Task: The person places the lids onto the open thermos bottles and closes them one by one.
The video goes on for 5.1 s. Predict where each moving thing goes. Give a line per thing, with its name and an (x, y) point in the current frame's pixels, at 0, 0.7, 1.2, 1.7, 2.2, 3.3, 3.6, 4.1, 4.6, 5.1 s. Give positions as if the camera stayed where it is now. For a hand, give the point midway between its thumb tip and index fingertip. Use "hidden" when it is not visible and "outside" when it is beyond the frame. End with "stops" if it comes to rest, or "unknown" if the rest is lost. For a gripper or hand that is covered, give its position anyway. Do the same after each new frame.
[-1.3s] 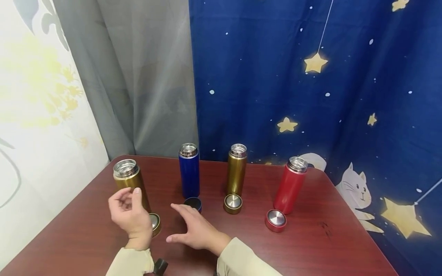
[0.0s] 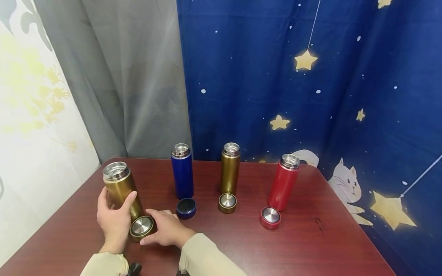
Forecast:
wide gold thermos bottle: (124, 192) (125, 193) (126, 193) (128, 194) (134, 193) (144, 192) stops
wide gold lid with steel top: (142, 228) (143, 228) (148, 226) (157, 218) (161, 202) (160, 175) (160, 171) (149, 167) (142, 165) (137, 166)
left hand: (116, 187) (117, 188) (118, 188) (121, 188) (127, 187) (137, 186) (139, 187) stops
right hand: (138, 226) (139, 227) (146, 226) (154, 217) (159, 202) (160, 175) (160, 171) (145, 168) (139, 165) (134, 166)

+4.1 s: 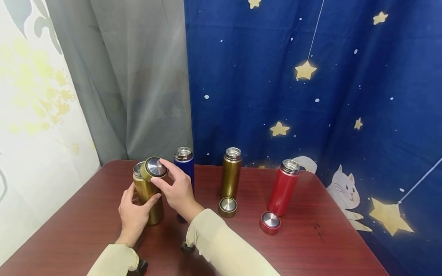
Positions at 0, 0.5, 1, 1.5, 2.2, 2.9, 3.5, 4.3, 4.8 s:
wide gold lid with steel top: (155, 169) (148, 167) (142, 168) (142, 168) (143, 169) (144, 168) (146, 169) stops
right hand: (150, 169) (144, 166) (139, 168) (139, 166) (137, 168) (137, 168) (140, 169) stops

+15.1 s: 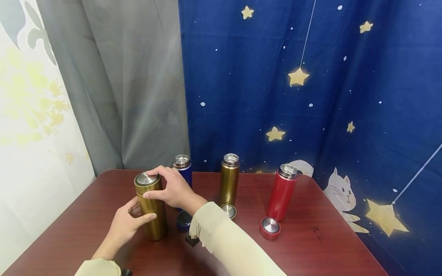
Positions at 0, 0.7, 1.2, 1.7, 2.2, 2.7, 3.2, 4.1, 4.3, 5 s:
left hand: (146, 203) (148, 205) (149, 205) (148, 204) (150, 203) (149, 202) (148, 201) (143, 205) (149, 206) (180, 197)
right hand: (140, 186) (141, 183) (141, 185) (141, 187) (140, 186) (140, 184) (142, 182) (163, 187) (166, 195) (173, 214)

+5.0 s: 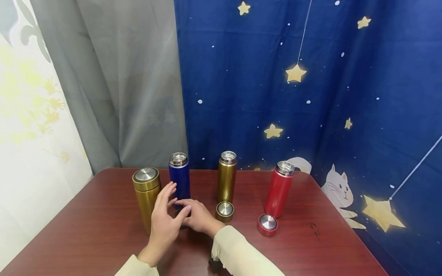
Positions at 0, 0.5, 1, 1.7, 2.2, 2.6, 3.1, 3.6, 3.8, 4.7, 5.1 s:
blue lid with black top: hidden hidden (185, 218) (187, 220) (194, 210) (197, 199) (198, 194) (197, 183) (196, 181) (198, 172) (199, 169)
left hand: (177, 195) (182, 186) (175, 176) (173, 176) (175, 177) (177, 178) (177, 178) (177, 180) (179, 180) (182, 181) (184, 182)
right hand: (171, 212) (172, 216) (172, 220) (182, 220) (188, 212) (191, 199) (192, 192) (191, 182) (192, 179) (196, 171) (195, 167)

